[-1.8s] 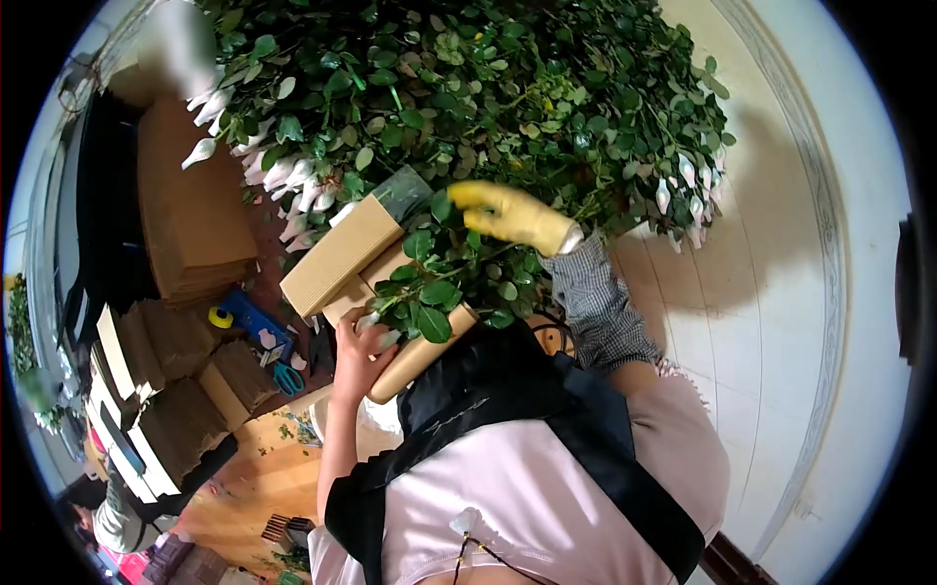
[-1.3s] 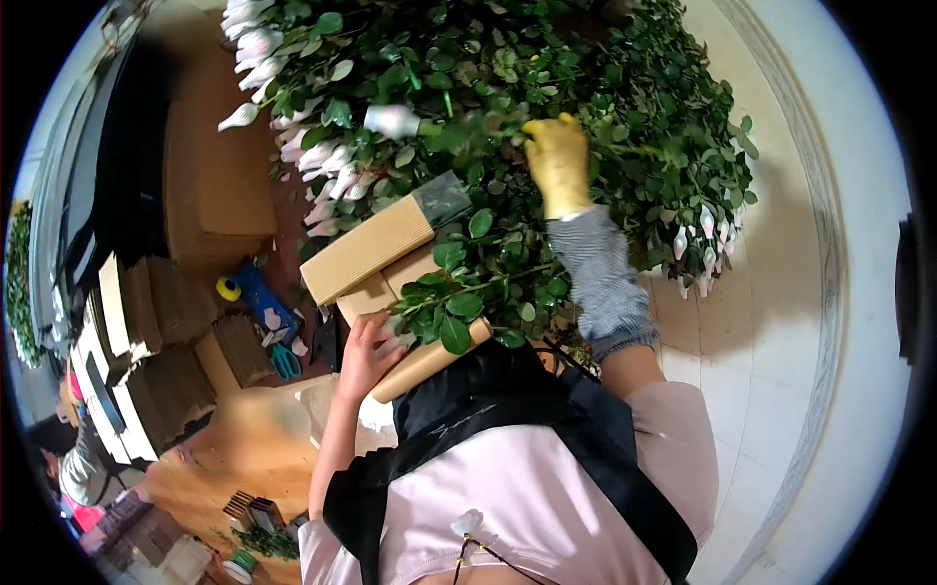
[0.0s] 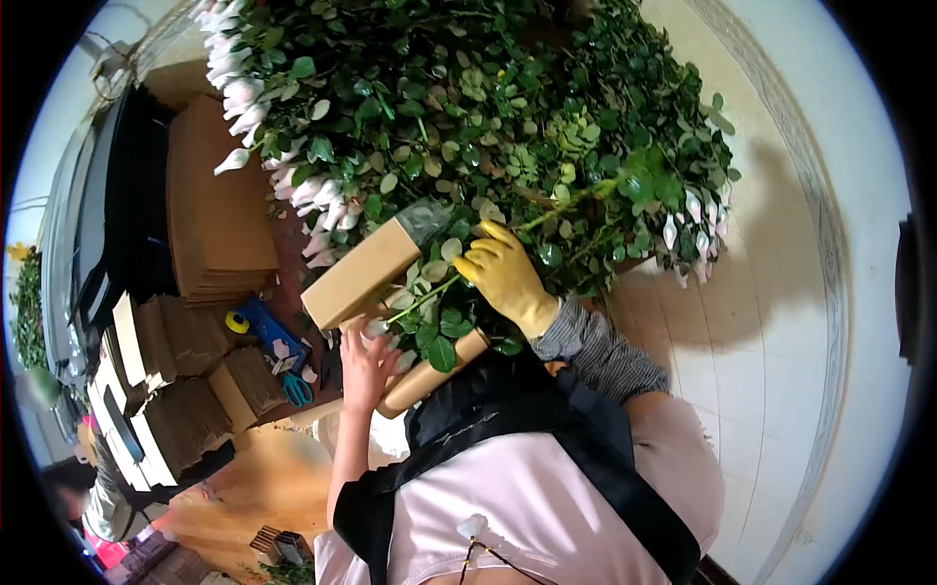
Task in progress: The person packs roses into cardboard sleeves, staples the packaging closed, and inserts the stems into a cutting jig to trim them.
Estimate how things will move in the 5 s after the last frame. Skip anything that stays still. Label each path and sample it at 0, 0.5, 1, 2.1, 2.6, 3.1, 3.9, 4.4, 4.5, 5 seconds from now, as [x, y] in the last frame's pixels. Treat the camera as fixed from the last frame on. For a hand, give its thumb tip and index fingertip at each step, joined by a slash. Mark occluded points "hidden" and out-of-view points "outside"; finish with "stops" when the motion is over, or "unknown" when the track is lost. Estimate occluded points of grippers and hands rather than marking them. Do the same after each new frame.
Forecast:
long-stemmed rose: [463, 278] [450, 301] [459, 291] [459, 291] [459, 291] [459, 291] hidden hidden hidden hidden
long-stemmed rose: hidden hidden hidden [450, 61] [374, 43] outside [468, 271] [461, 278] stops
left hand: [394, 353]/[386, 337] [396, 352]/[373, 313] [397, 355]/[374, 321] [396, 353]/[372, 320] [396, 353]/[371, 319] [395, 352]/[370, 320] stops
right hand: [471, 267]/[462, 260] [476, 297]/[465, 276] [445, 25]/[448, 5] [564, 91]/[568, 77] [404, 43]/[403, 24] outside [517, 265]/[505, 248] [507, 271]/[501, 256] [506, 242]/[498, 226] outside

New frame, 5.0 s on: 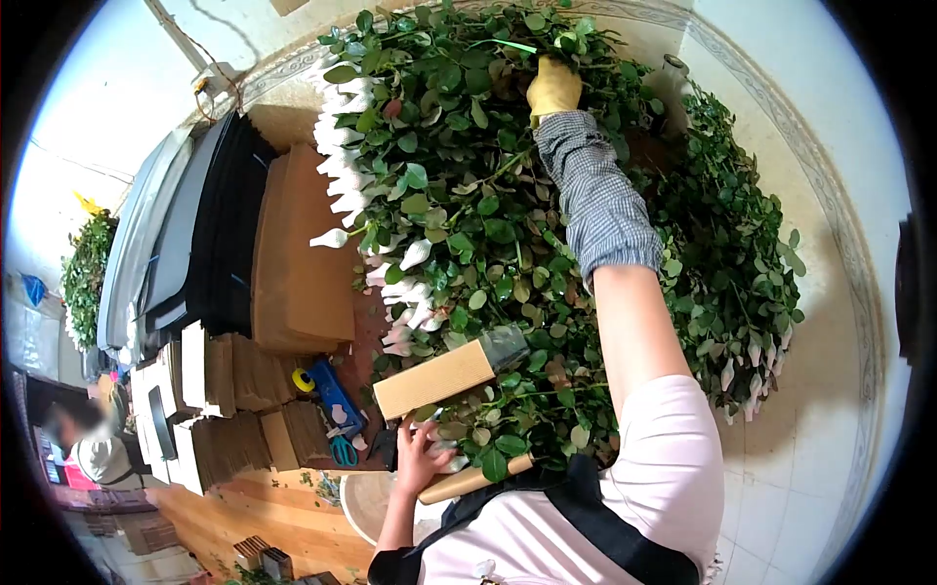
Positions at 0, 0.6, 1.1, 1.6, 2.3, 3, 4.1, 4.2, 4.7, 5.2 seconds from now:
long-stemmed rose: hidden hidden hidden [473, 73] outside [507, 210] [514, 400] [515, 395] [453, 422] [427, 433]
green plastic strap: [509, 44] [492, 36] [480, 150] [495, 143] [495, 143] hidden hidden hidden hidden hidden
white mesh bud cover: hidden hidden hidden hidden [327, 39] [333, 232] [422, 412] [430, 407] [401, 427] [401, 427]
left hand: [451, 453]/[432, 425] [451, 453]/[434, 423] [452, 454]/[434, 424] [451, 453]/[434, 423] [452, 452]/[435, 424] [450, 448]/[431, 420] [448, 446]/[431, 433] [448, 446]/[432, 435] [405, 461]/[401, 449] [413, 466]/[419, 471]
right hand: [531, 90]/[539, 65] [501, 59]/[504, 36] [469, 80]/[469, 78] [474, 77]/[480, 55] outside [660, 264]/[649, 244] [552, 397]/[551, 379] [551, 392]/[550, 377] [511, 419]/[497, 392] [472, 457]/[475, 445]

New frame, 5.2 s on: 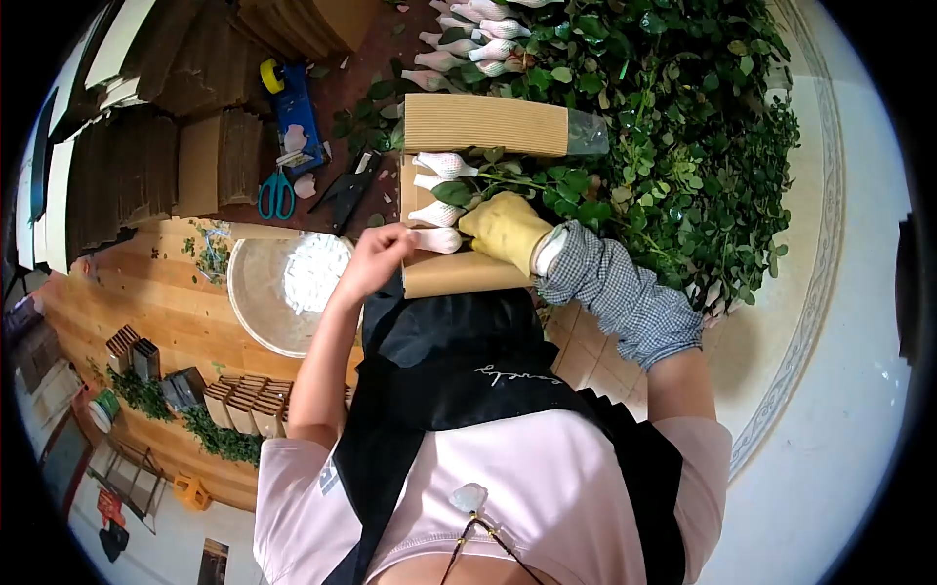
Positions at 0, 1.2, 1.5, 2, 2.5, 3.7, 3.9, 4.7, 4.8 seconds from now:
white mesh bud cover: [435, 240] [404, 196] [367, 204] hidden hidden hidden hidden hidden hidden
white mesh bud cover: [435, 215] [402, 196] [366, 204] hidden hidden hidden hidden hidden hidden
white mesh bud cover: [432, 183] [439, 188] [378, 234] hidden hidden hidden hidden hidden hidden
white mesh bud cover: hidden hidden hidden [418, 173] [373, 224] hidden hidden hidden hidden
left hand: [398, 233]/[397, 243] [410, 182]/[407, 186] [376, 197]/[375, 191] [431, 177]/[423, 165] [347, 218]/[345, 227] [410, 208]/[410, 205] [410, 213]/[412, 207] [439, 247]/[436, 223] [441, 244]/[438, 220]
right hand: [472, 244]/[476, 231] [476, 200]/[484, 191] [483, 199]/[483, 195] [480, 186]/[488, 195] [487, 179]/[495, 174] [464, 239]/[475, 218] [457, 243]/[469, 216] [458, 204]/[457, 195] [464, 199]/[464, 188]

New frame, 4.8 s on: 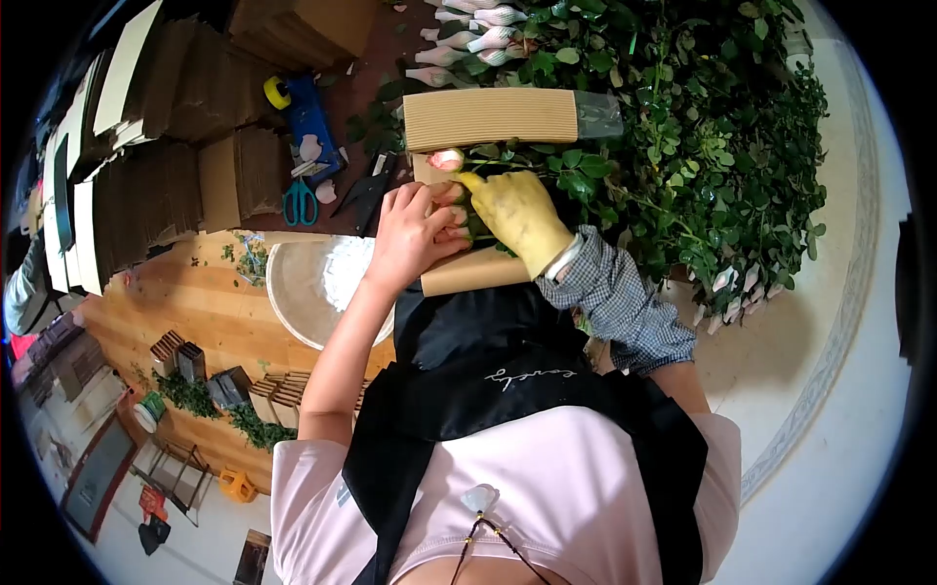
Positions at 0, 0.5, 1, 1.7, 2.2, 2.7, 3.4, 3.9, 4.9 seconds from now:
corrugated cardboard sleeve: [490, 137] [490, 137] [490, 137] [490, 137] [490, 137] [502, 259] [477, 205] [498, 177] [498, 177]
left hand: [457, 241]/[450, 218] [431, 190]/[415, 174] [453, 179]/[434, 158] [448, 188]/[436, 168] [469, 234]/[456, 224] [450, 210]/[449, 200] [234, 195]/[217, 175] [433, 209]/[436, 203] [477, 268]/[473, 231]
right hand: [478, 194]/[477, 182] [469, 194]/[479, 176] [472, 196]/[480, 175] [467, 187]/[454, 162] [482, 213]/[469, 174] [610, 345]/[561, 300] [464, 211]/[443, 164] [467, 207]/[453, 186] [648, 10]/outside

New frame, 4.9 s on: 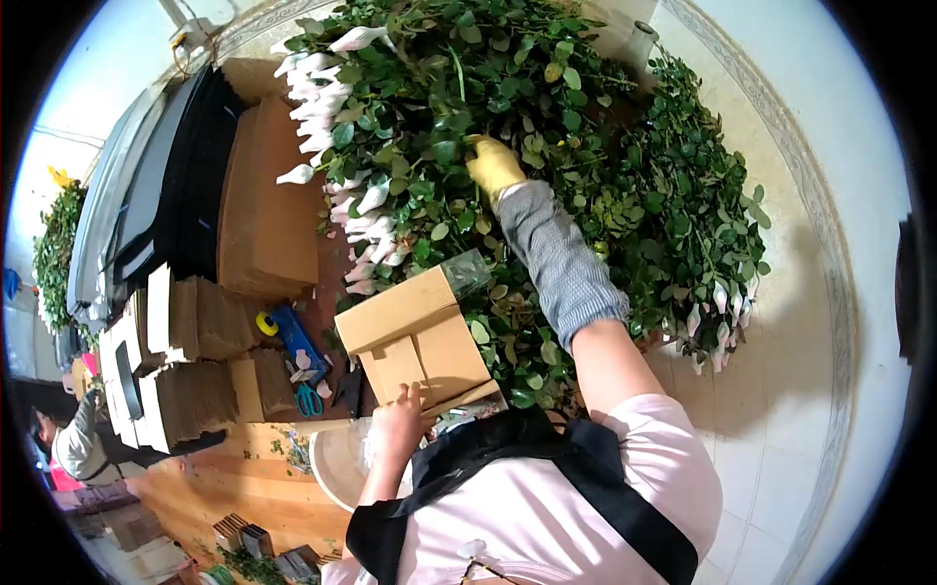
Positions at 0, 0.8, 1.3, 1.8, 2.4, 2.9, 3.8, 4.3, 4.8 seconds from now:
long-stemmed rose: [447, 120] [499, 365] [489, 372] [488, 373] [502, 383] [504, 374] [486, 379] [497, 373] [498, 382]
long-stemmed rose: hidden hidden [485, 243] [508, 217] [504, 358] [494, 353] [484, 354] [496, 349] [495, 354]
long-stemmed rose: hidden hidden hidden hidden hidden [501, 242] [505, 224] [490, 163] hidden
left hand: [429, 419]/[413, 394] [413, 411]/[414, 391] stops
right hand: [468, 156]/[470, 137] [544, 373]/[539, 346] [500, 255]/[499, 255] [576, 222]/[566, 204] [555, 346]/[544, 328] [518, 244]/[518, 240] [578, 217]/[546, 203] [569, 196]/[575, 153] [468, 208]/[469, 187]

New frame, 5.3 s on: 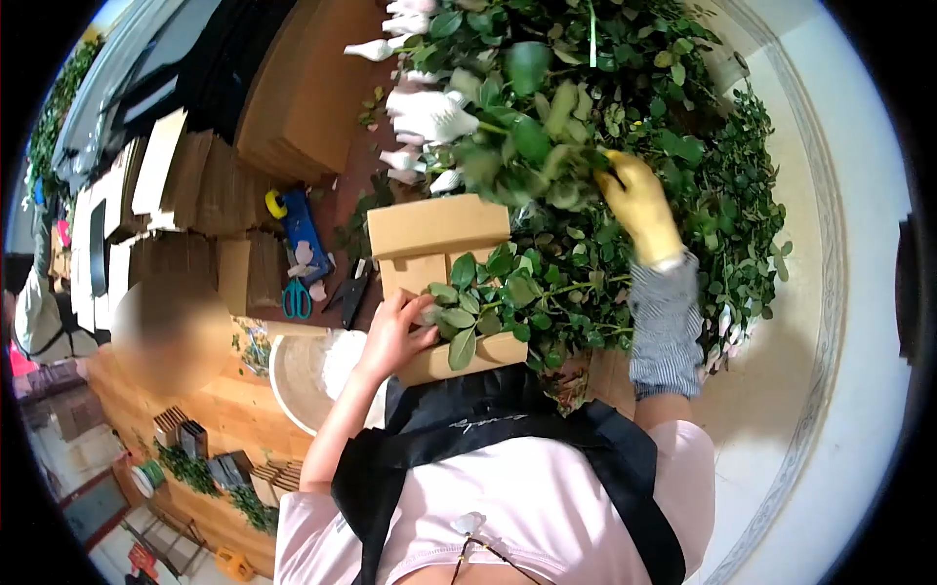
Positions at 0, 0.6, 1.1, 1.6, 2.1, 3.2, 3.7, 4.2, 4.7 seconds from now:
long-stemmed rose: [527, 294] [499, 316] [504, 314] [504, 317] [509, 318] [502, 318] stops
long-stemmed rose: [556, 146] [514, 277] [527, 271] [520, 288] [521, 286] [515, 269] [509, 273] [522, 276] [522, 276]
left hand: [431, 330]/[430, 299] [425, 323]/[427, 306] [423, 329]/[430, 301] [424, 329]/[428, 308] [425, 322]/[437, 304] [420, 323]/[422, 281] stops
right hand: [601, 176]/[597, 155] [548, 285]/[546, 269] [563, 279]/[560, 255] [554, 290]/[549, 287] [546, 283]/[538, 277] [546, 276]/[531, 259] [528, 272]/[524, 263] [568, 89]/[559, 76] [580, 93]/[574, 85]

